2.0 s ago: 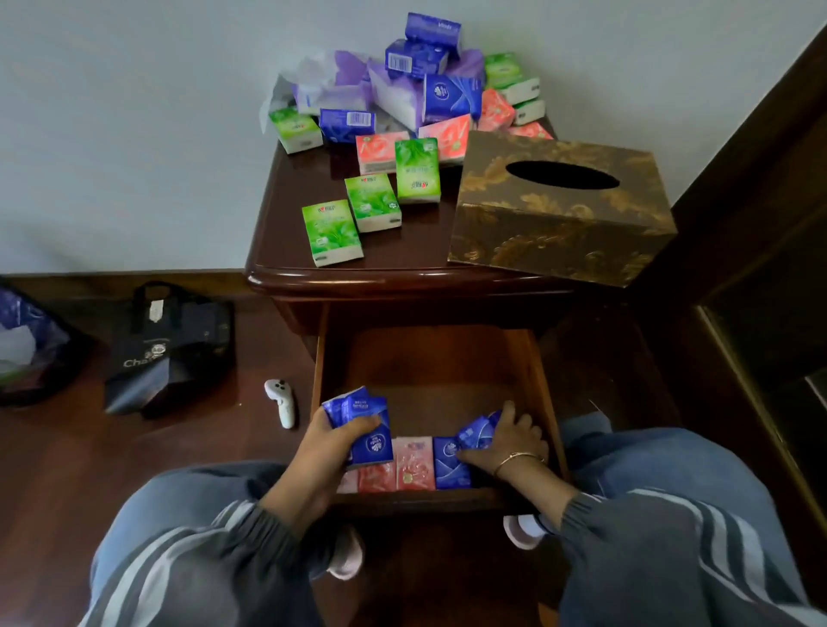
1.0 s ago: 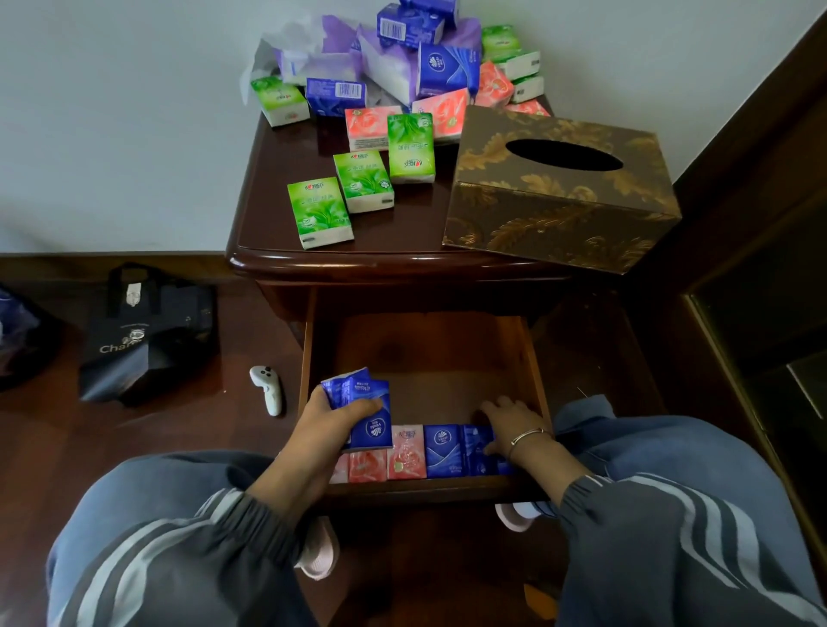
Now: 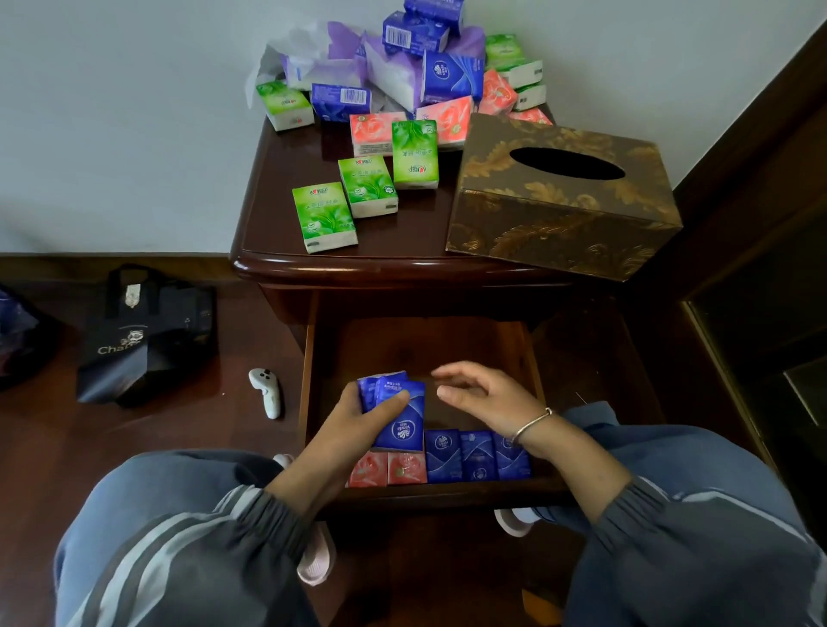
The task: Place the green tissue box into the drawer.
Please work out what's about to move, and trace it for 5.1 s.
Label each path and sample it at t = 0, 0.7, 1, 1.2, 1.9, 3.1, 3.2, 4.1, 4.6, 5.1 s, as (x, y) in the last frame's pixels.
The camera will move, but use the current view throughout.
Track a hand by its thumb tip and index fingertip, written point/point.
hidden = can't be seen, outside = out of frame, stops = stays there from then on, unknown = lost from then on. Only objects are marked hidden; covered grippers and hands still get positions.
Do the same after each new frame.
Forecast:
blue tissue pack: (401, 416) (506, 408) (524, 426) (526, 422) (506, 455) (512, 440) stops
blue tissue pack: (375, 388) (442, 407) (492, 417) (486, 437) (456, 460) (446, 447) stops
green tissue pack: (324, 216) (324, 216) (324, 216) (324, 216) (324, 216) (324, 216) (331, 217) (289, 203) (274, 185) (264, 172)
green tissue pack: (368, 186) (368, 186) (368, 186) (368, 186) (368, 186) (368, 186) (368, 186) (324, 183) (301, 193) (293, 189)
left hand: (406, 394)/(389, 386) (435, 387)/(432, 380) (485, 396)/(483, 385) (482, 415)/(476, 405) (465, 435)/(471, 420) (332, 265)/(301, 202) (349, 255)/(304, 180) (297, 224)/(299, 163) (303, 170)/(270, 162) (292, 170)/(243, 146)
right hand: (436, 391)/(430, 370) (510, 405)/(507, 384) (524, 413)/(521, 396) (531, 406)/(530, 392) (516, 427)/(508, 425) (399, 240)/(386, 207) (388, 222)/(374, 185) (310, 222)/(306, 140) (397, 122)/(402, 96) (439, 122)/(472, 107)

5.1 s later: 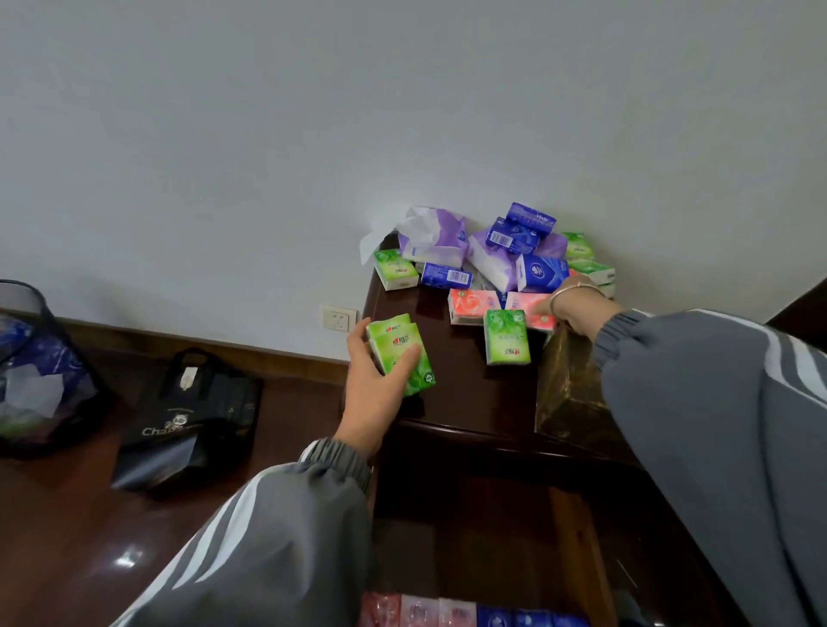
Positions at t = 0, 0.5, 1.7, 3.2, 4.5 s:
green tissue pack: (382, 336) (382, 332) (377, 334) (279, 555) (389, 553)
green tissue pack: (407, 358) (406, 357) (404, 355) (305, 574) (398, 600)
pink tissue pack: (530, 310) (546, 296) (468, 310) (412, 521) hidden
pink tissue pack: (473, 306) (473, 306) (446, 320) (412, 548) hidden
left hand: (413, 345)/(371, 316) (416, 346)/(373, 316) (411, 343)/(371, 318) (312, 548)/(298, 548) (418, 592)/(392, 551)
right hand: (529, 311)/(556, 299) (550, 285)/(570, 286) (463, 306)/(477, 303) (416, 521)/(408, 542) (417, 563)/(405, 554)

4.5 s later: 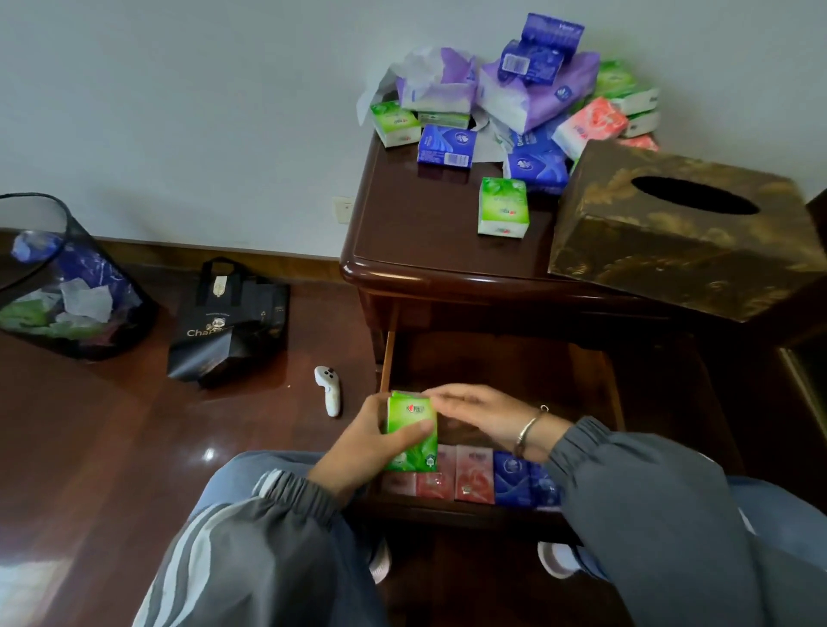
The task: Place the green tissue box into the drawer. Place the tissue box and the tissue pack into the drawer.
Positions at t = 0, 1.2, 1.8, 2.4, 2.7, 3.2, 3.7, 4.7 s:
green tissue pack: (403, 398) (556, 430) stops
green tissue pack: (412, 433) (570, 429) (563, 442) (578, 433) stops
pink tissue pack: (591, 127) (591, 127) (591, 127) (591, 127) (591, 127) (591, 127) (603, 125) (557, 140)
pink tissue pack: (638, 144) (638, 144) (638, 144) (638, 144) (638, 144) (638, 144) (630, 156) (538, 100)
left hand: (429, 425)/(407, 399) (415, 427)/(384, 388) (417, 432)/(385, 384) (415, 436)/(397, 398) (443, 398)/(439, 368) (578, 105)/(563, 102) (611, 133)/(578, 112) (520, 37)/(572, 90)
right hand: (427, 400)/(417, 396) (562, 410)/(557, 399) (548, 441)/(547, 425) (543, 428)/(537, 404) (611, 382)/(584, 361) (738, 86)/(729, 81) (619, 134)/(647, 125) (539, 69)/(539, 79)

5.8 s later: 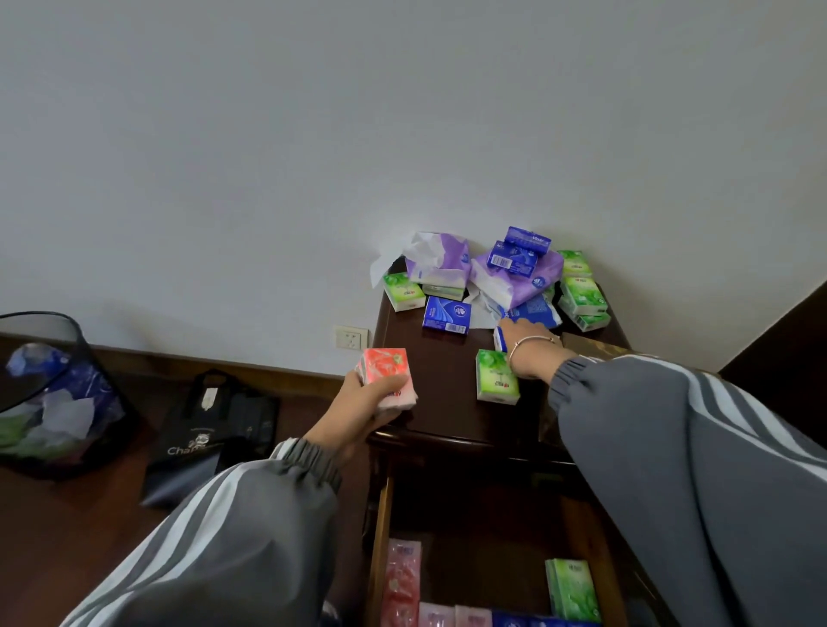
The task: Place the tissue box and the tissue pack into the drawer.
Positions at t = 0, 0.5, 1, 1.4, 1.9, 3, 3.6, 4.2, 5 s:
pink tissue pack: (386, 393) (386, 396) (386, 398) (386, 397) (380, 396) (425, 553) (429, 550) (429, 568) (459, 571)
pink tissue pack: (389, 375) (388, 378) (389, 379) (387, 378) (384, 378) (447, 572) (450, 569) (453, 582) (454, 561)
blue tissue pack: (501, 339) (493, 310) (436, 315) (436, 307) (457, 290) (515, 561) (523, 580) (532, 577) (532, 577)
blue tissue pack with barcode: (447, 314) (447, 314) (447, 314) (428, 317) (440, 300) (504, 562) hidden hidden hidden
left hand: (406, 376)/(394, 370) (404, 378)/(388, 371) (404, 379)/(386, 371) (403, 380)/(389, 372) (403, 379)/(382, 373) (460, 577)/(436, 545) (462, 570)/(437, 546) (465, 585)/(440, 567) (378, 559)/(360, 537)
right hand: (517, 356)/(509, 327) (487, 333)/(508, 293) (437, 340)/(447, 301) (432, 329)/(454, 293) (439, 314)/(465, 291) (500, 573)/(538, 558) (507, 564)/(518, 549) (508, 548)/(518, 527) (447, 552)/(456, 529)

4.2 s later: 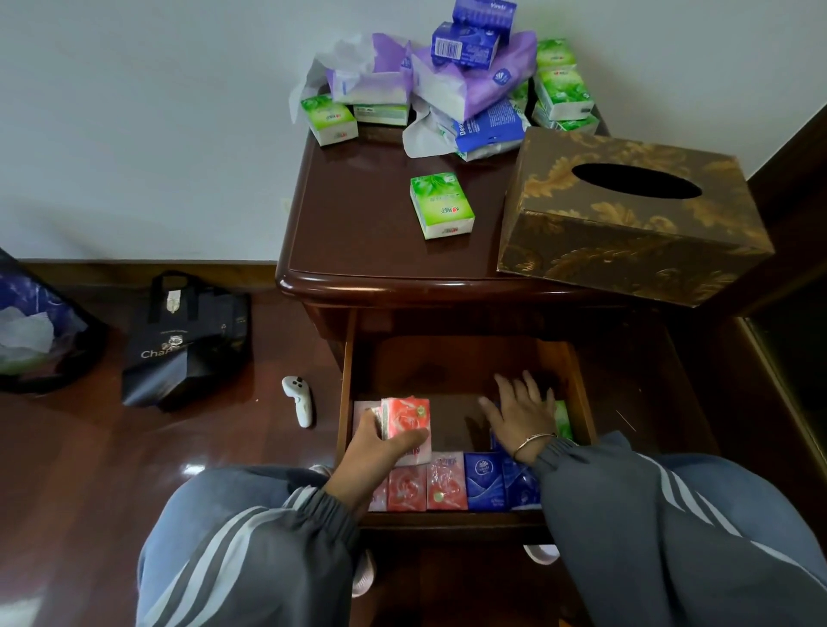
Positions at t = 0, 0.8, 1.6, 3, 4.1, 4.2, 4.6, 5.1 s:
pink tissue pack: (392, 420) (431, 422) hidden hidden hidden hidden hidden hidden
pink tissue pack: (410, 428) (422, 411) (408, 426) (408, 418) stops
pair of blue tissue packs: (472, 34) (472, 34) (472, 34) (472, 34) outside outside (349, 199) (334, 208)
green tissue pack: (442, 206) (442, 206) (442, 206) (442, 206) (442, 206) (442, 206) (442, 206) (422, 195)
left hand: (427, 430)/(403, 418) (337, 418)/(319, 401) (356, 426)/(357, 421) (416, 111)/(419, 83) outside outside (360, 175)/(358, 186) (334, 185)/(331, 194)
right hand: (481, 397)/(494, 377) (416, 406)/(428, 386) (407, 429)/(422, 389) (563, 139)/(595, 91) (552, 142)/(566, 148) (553, 141)/(566, 151) (557, 138)/(569, 141) (412, 220)/(437, 182)

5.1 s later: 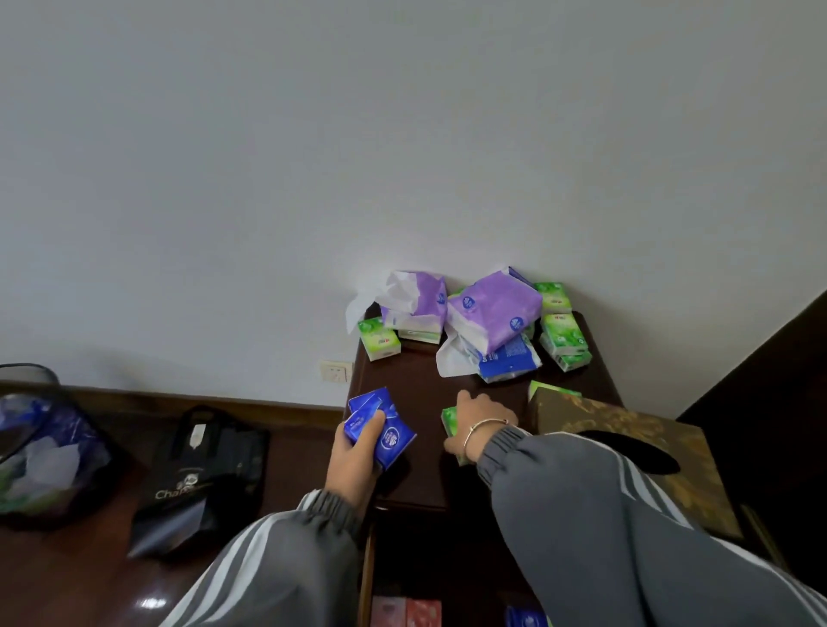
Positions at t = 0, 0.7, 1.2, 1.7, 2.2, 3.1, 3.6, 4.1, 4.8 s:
pair of blue tissue packs: (379, 427) (264, 459) (286, 464) (292, 515) outside (492, 623) outside outside outside
green tissue pack: (451, 420) (374, 383) (391, 368) (428, 384) outside outside outside outside outside
green tissue pack: (379, 337) (379, 337) (388, 374) (409, 388) outside (589, 625) (588, 625) (582, 625) outside
left hand: (383, 415)/(377, 413) (268, 448)/(263, 442) (289, 451)/(284, 443) (299, 496)/(293, 486) outside/(406, 623) (501, 612)/(481, 584) (497, 623)/(477, 596) (498, 622)/(474, 597) (457, 600)/(453, 565)
right hand: (443, 444)/(463, 405) (368, 399)/(378, 364) (384, 389)/(405, 357) (405, 407)/(435, 362) outside outside/(615, 603) outside/(612, 600) outside/(608, 601) outside/(562, 616)

